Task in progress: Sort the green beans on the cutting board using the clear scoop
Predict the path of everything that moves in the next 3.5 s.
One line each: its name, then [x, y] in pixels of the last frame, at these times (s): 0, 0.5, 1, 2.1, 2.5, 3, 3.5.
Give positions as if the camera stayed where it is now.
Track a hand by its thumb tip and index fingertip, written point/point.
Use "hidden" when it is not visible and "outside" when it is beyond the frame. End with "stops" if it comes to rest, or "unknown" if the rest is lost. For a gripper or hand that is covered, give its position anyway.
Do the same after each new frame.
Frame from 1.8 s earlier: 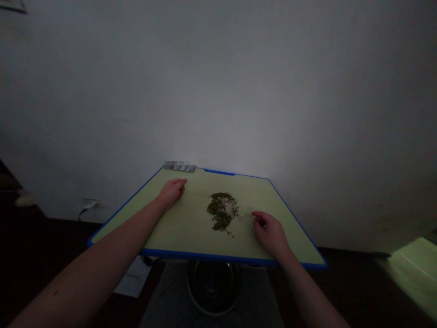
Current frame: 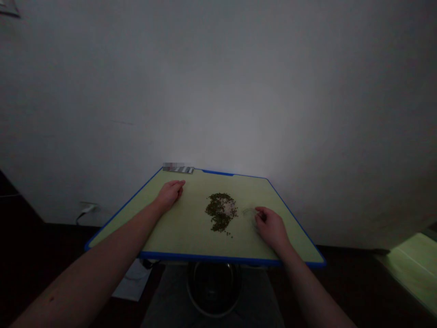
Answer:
clear plastic scoop: [250, 215] [245, 218] [256, 216] [243, 218] [242, 218] [241, 218] [240, 222]
right hand: [259, 215]/[255, 209] [254, 218]/[250, 211] [263, 215]/[260, 209] [252, 218]/[246, 212] [252, 217]/[247, 211] [250, 219]/[245, 212] [249, 221]/[243, 215]

